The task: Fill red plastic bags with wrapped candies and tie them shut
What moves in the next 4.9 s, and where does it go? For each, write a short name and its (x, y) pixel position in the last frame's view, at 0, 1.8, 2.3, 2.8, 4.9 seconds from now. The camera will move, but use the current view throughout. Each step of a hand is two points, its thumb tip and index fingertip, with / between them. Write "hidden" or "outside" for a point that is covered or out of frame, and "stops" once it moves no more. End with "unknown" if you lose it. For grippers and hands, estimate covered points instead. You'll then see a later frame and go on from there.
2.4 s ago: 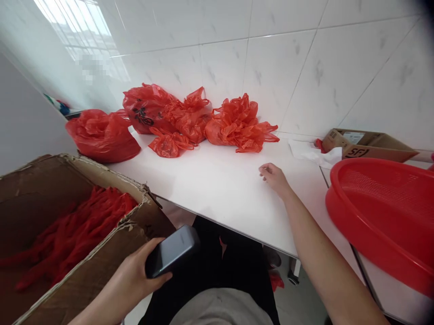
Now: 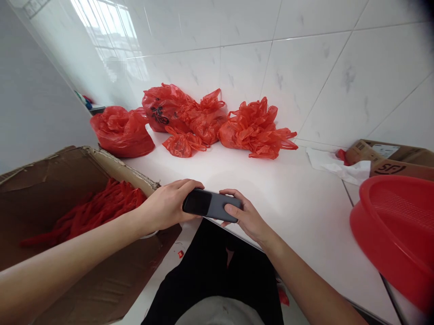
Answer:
right hand: (226, 206)/(221, 194) outside/(157, 310) (142, 320)/(146, 316) (136, 318)/(141, 316) (318, 272)/(312, 272)

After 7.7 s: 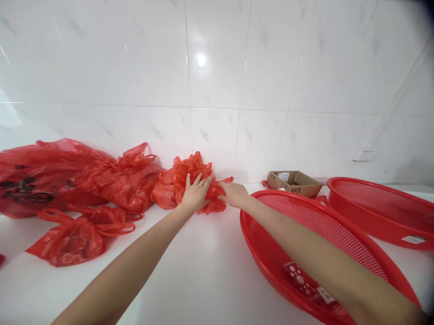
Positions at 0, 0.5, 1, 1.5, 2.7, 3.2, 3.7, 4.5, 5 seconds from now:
red plastic bag: (217, 196) (218, 254) (244, 266) (240, 270) outside (240, 278) (228, 258) (222, 271) (268, 296)
left hand: (208, 197)/(213, 175) (202, 193)/(207, 185) (254, 239)/(249, 221) (194, 260)/(190, 254) (225, 300)/(220, 322) (194, 249)/(202, 245) (189, 249)/(185, 229) (189, 276)/(201, 250) (233, 262)/(233, 260)
right hand: (218, 195)/(219, 187) (258, 312)/outside (273, 233)/(278, 236) (326, 256)/(298, 240) (271, 315)/(263, 303) outside/(289, 320) (263, 295)/(252, 259) (256, 292)/(250, 244) unknown

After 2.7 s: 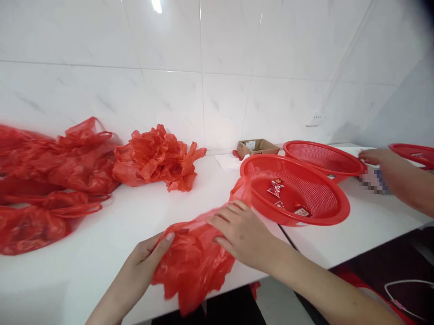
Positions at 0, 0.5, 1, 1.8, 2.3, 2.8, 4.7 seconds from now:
red plastic bag: (197, 253) (197, 223) (195, 215) (190, 225) (224, 232) (225, 220) (223, 216)
red and white wrapped candy: (275, 189) (275, 189) (275, 189) (275, 189) (275, 189) (274, 182) (229, 221)
red candy packet with white dots: (280, 206) (280, 206) (280, 206) (280, 206) (280, 206) (280, 206) (290, 198)
left hand: (180, 237)/(178, 252) (157, 210)/(164, 206) (150, 210)/(146, 196) (159, 233)/(170, 213) (196, 215)/(199, 215) (198, 206)/(196, 194) (198, 208)/(193, 189)
right hand: (214, 237)/(211, 233) (234, 243)/(231, 240) (222, 233)/(215, 212) (217, 232)/(215, 202) unknown

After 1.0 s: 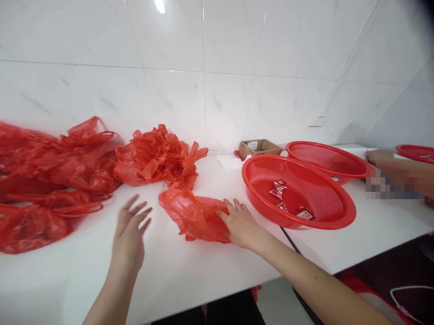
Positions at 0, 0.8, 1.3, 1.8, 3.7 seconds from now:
red plastic bag: (195, 215) (190, 225) (225, 233) (225, 221) (223, 217)
red and white wrapped candy: (277, 191) (277, 191) (277, 191) (276, 182) (229, 221)
red candy packet with white dots: (283, 208) (283, 208) (283, 208) (283, 208) (292, 199)
left hand: (149, 211)/(146, 196) (159, 234)/(170, 213) (196, 216)/(199, 215) (198, 206)/(196, 194) (198, 208)/(194, 189)
right hand: (222, 234)/(216, 213) (218, 233)/(216, 202) unknown

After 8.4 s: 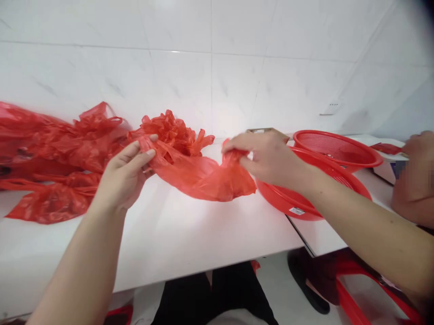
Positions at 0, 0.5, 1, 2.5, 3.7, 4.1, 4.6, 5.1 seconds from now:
red plastic bag: (203, 176) (194, 183) (206, 179) (180, 161) (174, 170) (189, 186) (197, 193) (198, 193)
left hand: (155, 149)/(156, 136) (148, 138)/(149, 127) (175, 119)/(178, 108) (180, 152)/(186, 153) (156, 162)/(164, 164) (170, 171)/(176, 175) (183, 185)/(188, 180) (179, 181)/(180, 194)
right hand: (251, 146)/(233, 146) (266, 133)/(248, 130) (256, 135)/(243, 134) (188, 130)/(181, 133) (189, 150)/(186, 156) (202, 165)/(200, 171) (210, 176)/(211, 179) (220, 171)/(219, 176)

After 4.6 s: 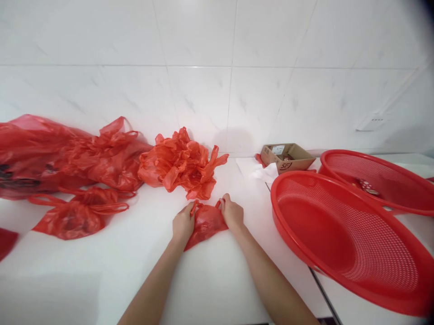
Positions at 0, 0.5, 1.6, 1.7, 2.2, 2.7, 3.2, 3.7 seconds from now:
red plastic bag: (206, 222) (207, 225) (203, 233) (193, 233) (19, 276) (52, 242) (61, 227) (61, 227)
red plastic bag: hidden hidden hidden hidden hidden hidden (201, 188) (205, 200)
left hand: (193, 210)/(198, 203) (188, 211)/(188, 224) (204, 223)/(203, 223) (189, 229)/(185, 229) (32, 238)/(33, 233) (60, 248)/(48, 250) (103, 250)/(97, 244) (192, 212)/(199, 193)
right hand: (222, 200)/(223, 203) (233, 196)/(231, 200) (234, 196)/(233, 197) (233, 197)/(233, 198) (231, 200)/(231, 201) (230, 200)/(231, 202) (226, 202)/(224, 201) (209, 216)/(205, 214)

